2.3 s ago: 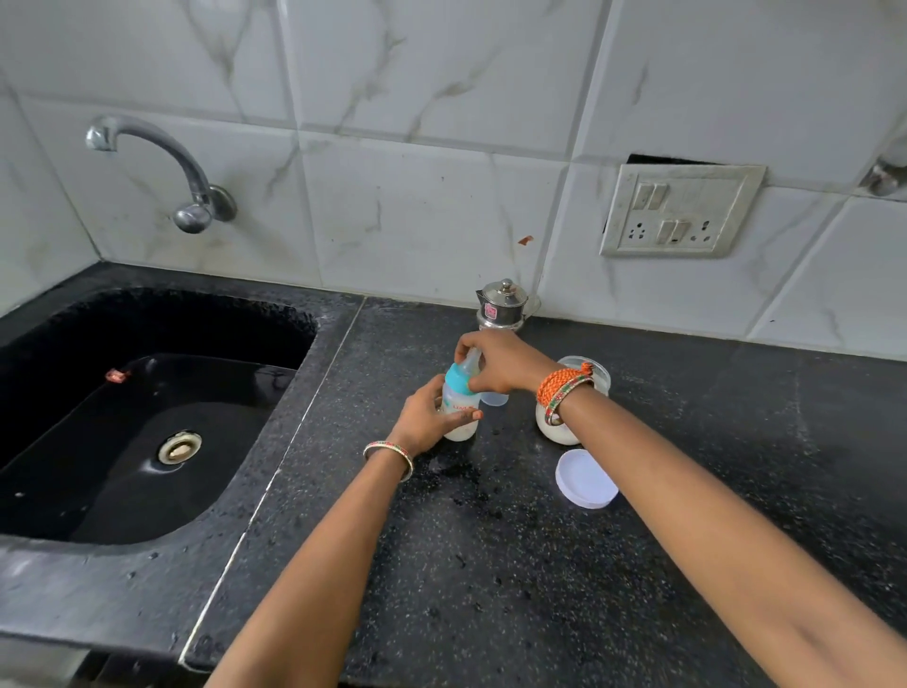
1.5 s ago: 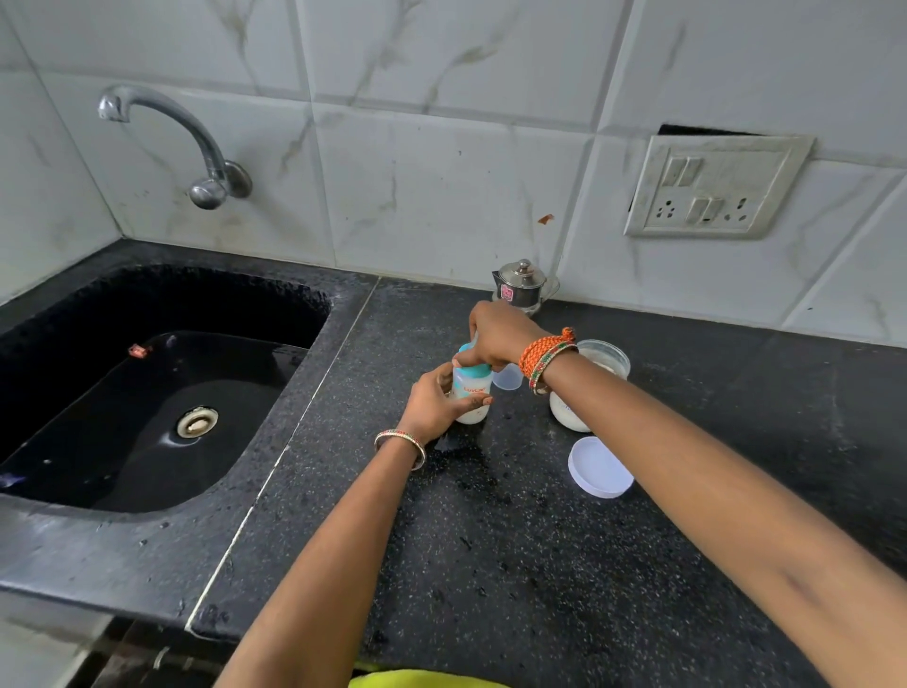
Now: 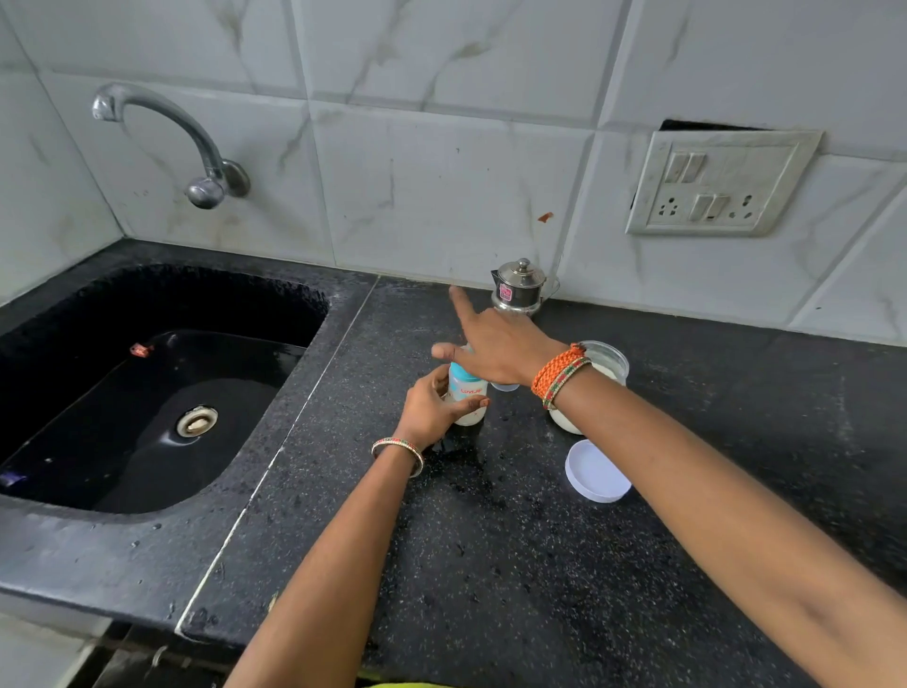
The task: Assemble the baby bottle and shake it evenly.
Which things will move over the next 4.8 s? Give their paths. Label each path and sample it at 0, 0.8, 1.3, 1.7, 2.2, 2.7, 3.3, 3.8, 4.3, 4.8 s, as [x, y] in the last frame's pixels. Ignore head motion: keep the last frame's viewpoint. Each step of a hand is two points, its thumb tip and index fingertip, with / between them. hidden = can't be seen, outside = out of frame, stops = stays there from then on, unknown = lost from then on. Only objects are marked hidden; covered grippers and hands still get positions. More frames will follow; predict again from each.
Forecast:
patterned baby bottle: [468, 397] [467, 397] [468, 398] [459, 398] [454, 400] [457, 400] [456, 399] [453, 398] [445, 400] [452, 400]
clear bottle cap: [505, 384] [505, 384] [505, 384] [505, 384] [505, 384] [505, 384] [477, 319] [460, 353] stops
left hand: [485, 402]/[471, 373] [484, 405]/[472, 379] [487, 408]/[474, 383] [470, 402]/[466, 388] [471, 415]/[464, 381] [480, 416]/[464, 378] [479, 415]/[461, 380] [479, 417]/[460, 383] [468, 409]/[458, 377] [464, 408]/[462, 380]
right hand: [440, 349]/[452, 291] [466, 377]/[441, 331] [456, 378]/[464, 337] [448, 368]/[465, 341] [456, 377]/[467, 350] [487, 363]/[475, 323] [467, 308]/[490, 293] [442, 360]/[450, 346] [442, 360]/[447, 338] [452, 384]/[456, 333]

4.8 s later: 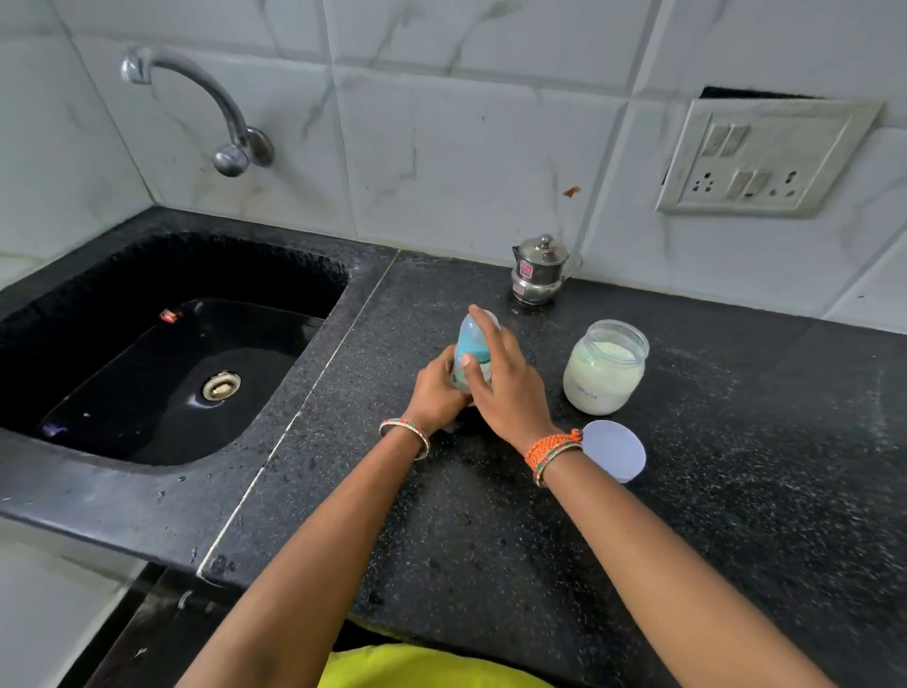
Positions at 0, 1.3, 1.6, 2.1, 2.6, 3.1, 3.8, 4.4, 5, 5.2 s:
patterned baby bottle: [466, 373] [591, 152] [535, 203] [512, 288] [609, 184] [550, 273] [532, 267] [651, 156] [589, 195] [533, 255]
blue bottle collar with nipple: [473, 342] [676, 139] [610, 147] [544, 231] [691, 186] [598, 219] [583, 216] [738, 164] [648, 189] [580, 203]
clear bottle cap: [476, 328] [728, 117] [661, 102] [561, 200] [733, 177] [623, 186] [605, 189] [780, 159] [693, 169] [599, 179]
left hand: [478, 382]/[477, 354] [435, 268]/[464, 287] [445, 272]/[466, 275] [488, 260]/[526, 289] [456, 254]/[484, 271] [466, 279]/[488, 289] [499, 285]/[520, 308] [503, 289]/[520, 272] [468, 278]/[485, 263] [483, 282]/[509, 276]
right hand: [466, 356]/[472, 305] [619, 122]/[715, 113] [548, 169]/[662, 93] [509, 263]/[557, 178] [654, 157]/[728, 171] [575, 214]/[628, 181] [552, 222]/[603, 180] [700, 120]/[769, 153] [623, 145]/[653, 166] [550, 190]/[580, 189]

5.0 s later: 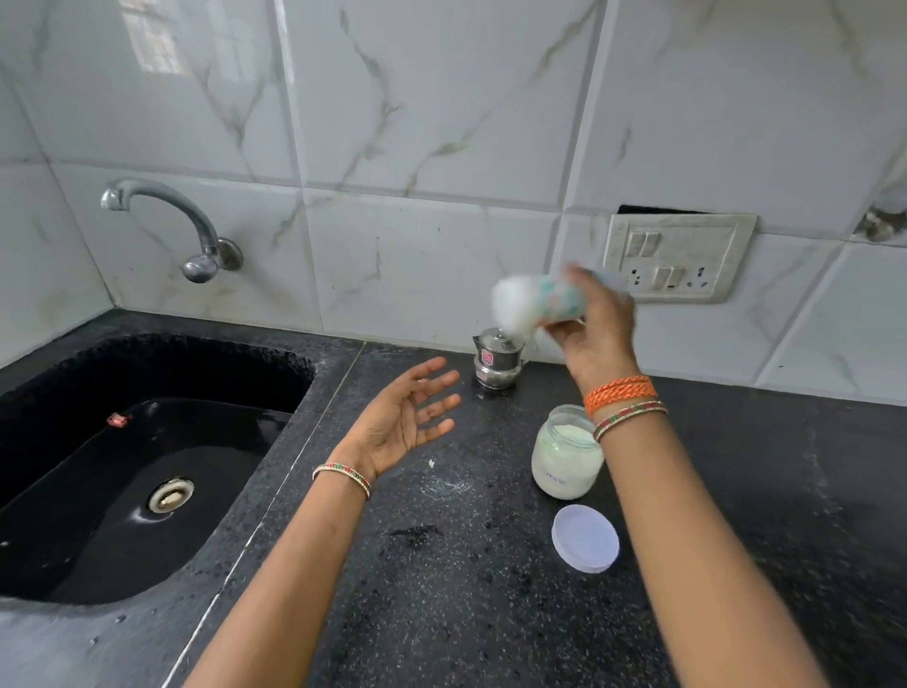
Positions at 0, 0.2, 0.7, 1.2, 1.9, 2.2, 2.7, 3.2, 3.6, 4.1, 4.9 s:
patterned baby bottle: [534, 301] [490, 354] [480, 370] [490, 356] [532, 290] [546, 268] [517, 322] [501, 372] [514, 354] [526, 351] [477, 443]
blue bottle collar with nipple: [582, 295] [527, 309] [507, 321] [520, 303] [591, 243] [599, 219] [551, 274] [525, 310] [550, 298] [569, 308] [491, 398]
clear bottle cap: [614, 287] [540, 297] [517, 299] [532, 280] [620, 223] [626, 195] [572, 247] [535, 282] [568, 276] [590, 288] [497, 382]
left hand: [432, 377]/[447, 361] [446, 381]/[470, 373] [465, 379]/[477, 367] [465, 368]/[474, 349] [404, 340]/[443, 334] [397, 344]/[435, 337] [412, 345]/[442, 341] [420, 354]/[442, 352] [424, 354]/[446, 351] [423, 355]/[440, 350] [476, 447]/[476, 417]
right hand: [557, 263]/[584, 275] [500, 300]/[526, 296] [478, 320]/[531, 254] [484, 331]/[538, 251] [547, 264]/[614, 199] [543, 256]/[609, 173] [508, 307]/[562, 228] [506, 336]/[538, 250] [521, 327]/[554, 258] [533, 326]/[575, 273] [459, 402]/[495, 380]

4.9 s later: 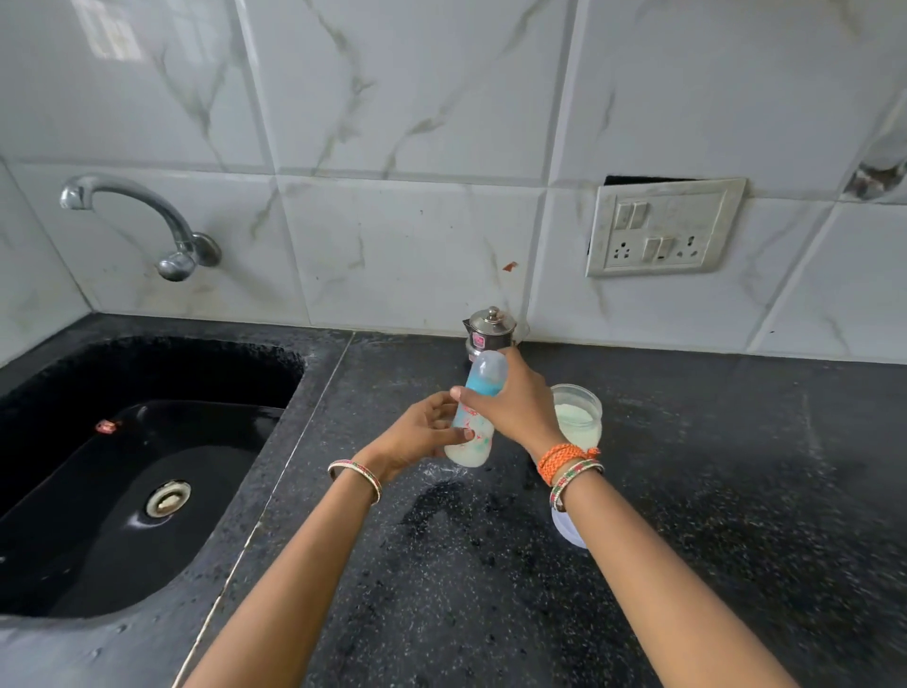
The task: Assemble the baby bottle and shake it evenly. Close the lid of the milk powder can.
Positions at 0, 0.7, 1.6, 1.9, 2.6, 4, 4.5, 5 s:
blue bottle collar with nipple: [483, 383] [465, 406] stops
clear bottle cap: [489, 366] [464, 389] stops
clear jar of milk powder: [575, 421] [575, 421] [575, 421] [575, 421] [582, 440] [583, 446] stops
round lavender jar lid: [568, 526] [568, 526] [582, 527] [619, 460] [634, 413] [626, 423] [618, 417] [609, 417]
left hand: [471, 433]/[470, 402] [453, 450]/[453, 418] [470, 474]/[461, 488] [513, 475]/[514, 457] [591, 451]/[541, 398] [589, 456]/[539, 407] [588, 456]/[537, 409] [598, 457]/[539, 411]
right hand: [452, 388]/[488, 364] [457, 424]/[469, 395] [545, 534]/[566, 486] [549, 445]/[568, 408] [550, 403]/[586, 400] [532, 390]/[586, 397] [555, 378]/[570, 353] [549, 433]/[538, 395]

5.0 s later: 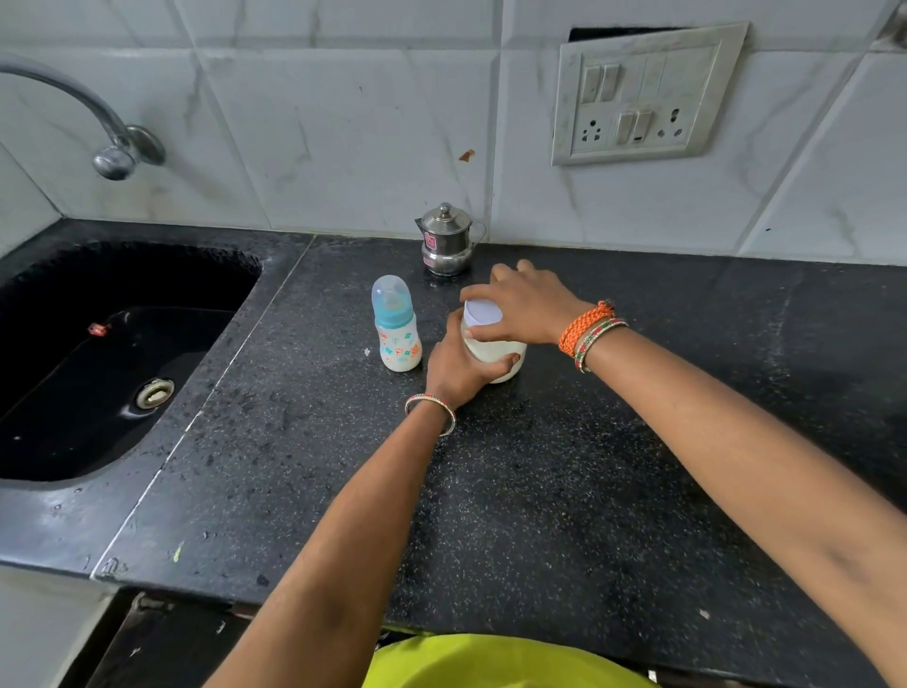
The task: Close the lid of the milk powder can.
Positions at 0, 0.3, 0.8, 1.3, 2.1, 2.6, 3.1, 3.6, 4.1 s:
clear jar of milk powder: [493, 346] [490, 347] [494, 350] [490, 346] [501, 349] [536, 265] [526, 247] stops
round lavender jar lid: [489, 309] [483, 307] [491, 312] [490, 307] [505, 314] [544, 230] [532, 220] stops
left hand: [520, 356]/[473, 312] [519, 361]/[469, 312] [518, 360]/[480, 301] [524, 350]/[482, 314] [449, 383]/[464, 363] [467, 339]/[481, 309] [479, 292]/[488, 268] [478, 251]/[493, 215] [348, 334]/[364, 312]
right hand: [468, 332]/[467, 295] [461, 314]/[478, 291] [464, 330]/[466, 296] [460, 318]/[490, 285] [489, 365]/[514, 320] [517, 272]/[549, 251] [516, 258]/[538, 231] [472, 315]/[484, 275] [400, 342]/[418, 324]

